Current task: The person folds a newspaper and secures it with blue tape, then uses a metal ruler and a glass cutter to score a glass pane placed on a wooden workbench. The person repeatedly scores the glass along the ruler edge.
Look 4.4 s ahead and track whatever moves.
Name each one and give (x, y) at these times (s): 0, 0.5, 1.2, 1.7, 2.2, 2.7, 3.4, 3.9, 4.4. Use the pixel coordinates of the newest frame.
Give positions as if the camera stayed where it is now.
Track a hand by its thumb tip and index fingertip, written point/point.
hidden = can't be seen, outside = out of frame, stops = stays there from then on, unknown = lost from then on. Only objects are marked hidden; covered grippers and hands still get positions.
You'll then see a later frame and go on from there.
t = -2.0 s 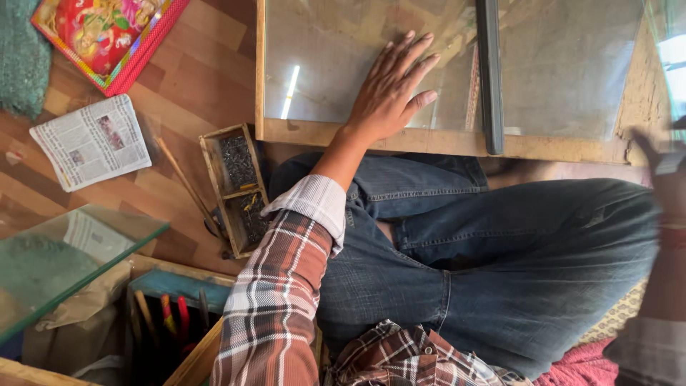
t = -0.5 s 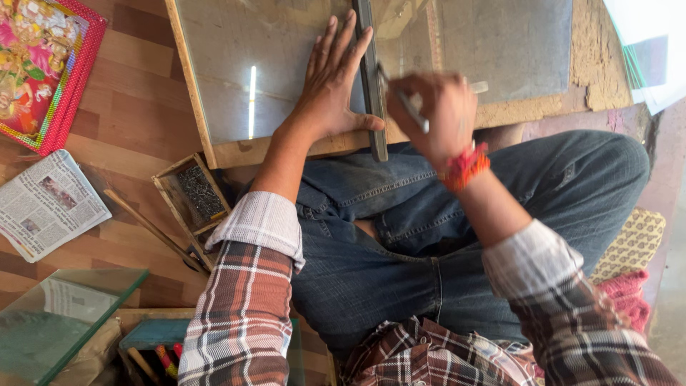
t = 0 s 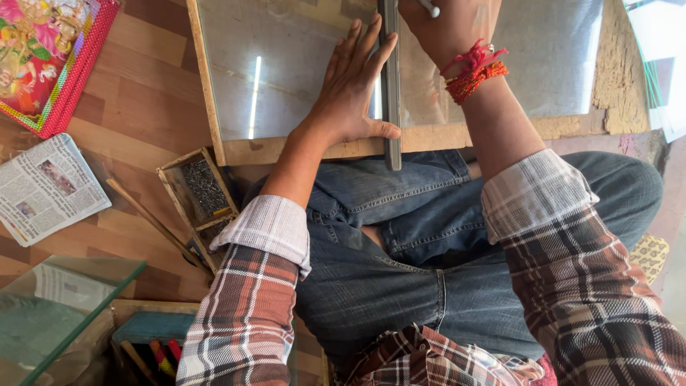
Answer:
long dark metal ruler: (391, 80) (391, 80) (426, 73) (484, 59) (484, 59) (484, 59) (484, 59) (484, 59) (315, 46)
silver glass cutter: hidden hidden (441, 157) (448, 154) (438, 122) outside (657, 118) (631, 118) (419, 96)
clear glass pane: (295, 64) (295, 64) (295, 64) (312, 105) (317, 100) outside hidden hidden hidden
clear glass pane: (504, 59) (504, 59) (504, 59) (511, 73) (505, 54) (505, 54) (327, 63) (317, 68) (304, 71)
left hand: (395, 147)/(393, 35) (398, 144)/(394, 35) (394, 157)/(389, 64) (401, 162)/(389, 88) (413, 161)/(391, 80) (452, 176)/(468, 128) (339, 135)/(312, 94) (322, 133)/(290, 89) (324, 111)/(302, 62)

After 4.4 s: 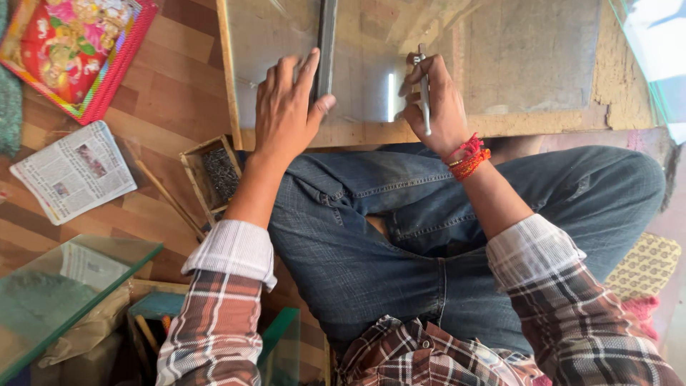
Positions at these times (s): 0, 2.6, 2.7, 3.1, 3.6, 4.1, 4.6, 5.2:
long dark metal ruler: (327, 38) (396, 60) (396, 61) (396, 58) (439, 48) (428, 28) stops
silver glass cutter: (423, 89) hidden hidden (461, 137) (480, 112) (453, 123) (452, 104) outside
clear glass pane: (327, 56) (327, 56) (327, 56) (327, 56) (327, 56) (325, 63) (314, 57) (300, 51)
left hand: (335, 105)/(316, 58) (407, 148)/(398, 53) (407, 146)/(398, 52) (406, 146)/(397, 52) (396, 146)/(401, 75) (408, 148)/(406, 81) (407, 136)/(397, 72) (408, 132)/(387, 68)

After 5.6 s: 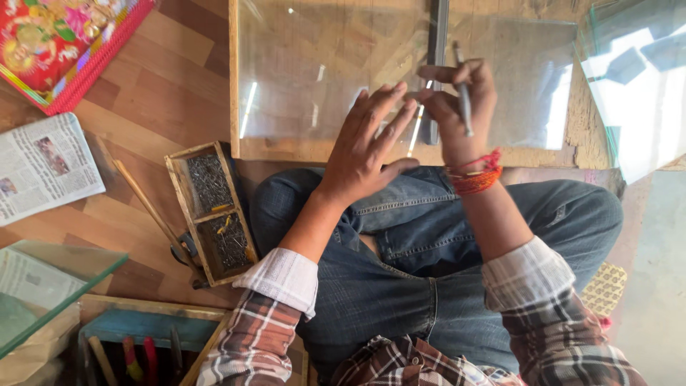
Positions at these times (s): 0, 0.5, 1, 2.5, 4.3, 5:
long dark metal ruler: (437, 54) (437, 54) (437, 54) (401, 99) (402, 96) (413, 96)
silver glass cutter: (463, 91) hidden hidden (455, 165) (447, 65) (421, 168)
left hand: (420, 162)/(414, 99) (385, 146)/(380, 108) (395, 125)/(387, 85) (391, 161)/(400, 69) (394, 161)/(403, 68) (397, 150)/(398, 71)
right hand: (434, 87)/(461, 74) (654, 158)/(674, 151) (645, 156)/(649, 157) (435, 157)/(437, 144) (413, 79)/(423, 77) (405, 170)/(423, 155)

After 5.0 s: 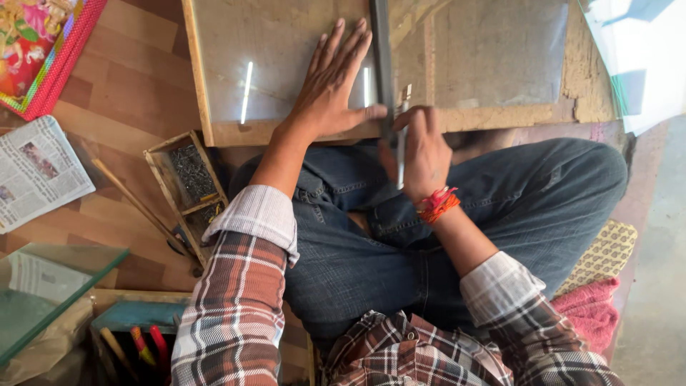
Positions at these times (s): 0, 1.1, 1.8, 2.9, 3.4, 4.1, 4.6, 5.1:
long dark metal ruler: (383, 59) (468, 35) (468, 35) (468, 35) (468, 35) (318, 23) (377, 62) (375, 75)
silver glass cutter: (403, 136) (432, 135) (636, 105) hidden (621, 108) (406, 103) (405, 105) (445, 109)
clear glass pane: (287, 56) (296, 64) (657, 53) hidden hidden hidden hidden hidden
clear glass pane: (477, 51) (482, 57) (491, 43) (314, 52) (300, 56) (293, 54) stops
left hand: (380, 119)/(371, 31) (388, 144)/(363, 71) (441, 164)/(450, 115) (309, 126)/(284, 78) (294, 119)/(269, 74) (326, 81)/(317, 45) (375, 117)/(378, 78) (379, 142)/(378, 45)
right hand: (387, 140)/(405, 123) (405, 134)/(420, 117) (595, 68)/(639, 58) (624, 122)/(643, 112) (575, 95)/(603, 77) (396, 113)/(396, 91) (394, 114)/(395, 92) (427, 105)/(424, 96)

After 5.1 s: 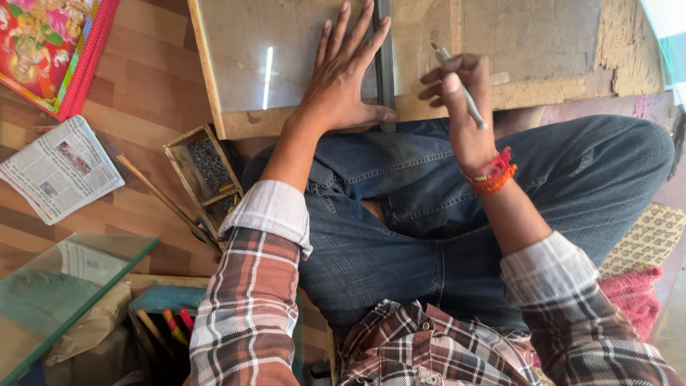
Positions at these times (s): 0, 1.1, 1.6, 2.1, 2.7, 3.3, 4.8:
long dark metal ruler: (384, 54) (386, 52) (389, 51) (387, 48) (385, 34) outside outside
silver glass cutter: (460, 87) outside hidden hidden (407, 111) (446, 99) outside
clear glass pane: (295, 48) (295, 48) (295, 48) (295, 48) (295, 48) (305, 45) (264, 26)
left hand: (393, 125)/(387, 20) (395, 133)/(387, 17) (398, 133)/(389, 20) (398, 129)/(388, 18) (387, 110)/(378, 15) (381, 125)/(394, 77) (399, 118)/(382, 117)
right hand: (440, 83)/(437, 73) outside unknown

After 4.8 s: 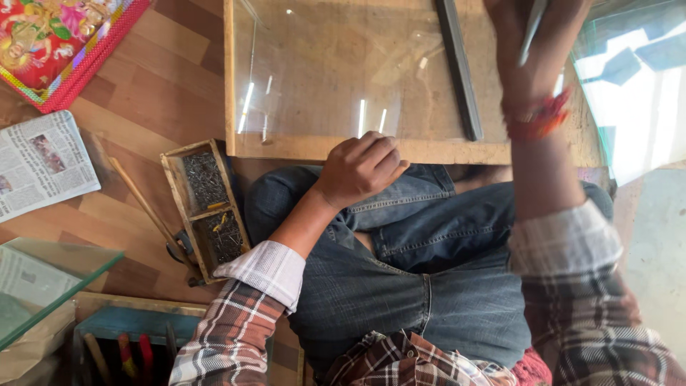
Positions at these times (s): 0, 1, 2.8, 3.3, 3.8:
silver glass cutter: (533, 24) hidden (479, 185) (511, 206) (498, 207)
left hand: (405, 160)/(390, 158) (378, 142)/(375, 106) unknown
right hand: (486, 13)/(508, 16) outside (444, 205)/(459, 190) (468, 221)/(489, 212) (463, 219)/(480, 205)

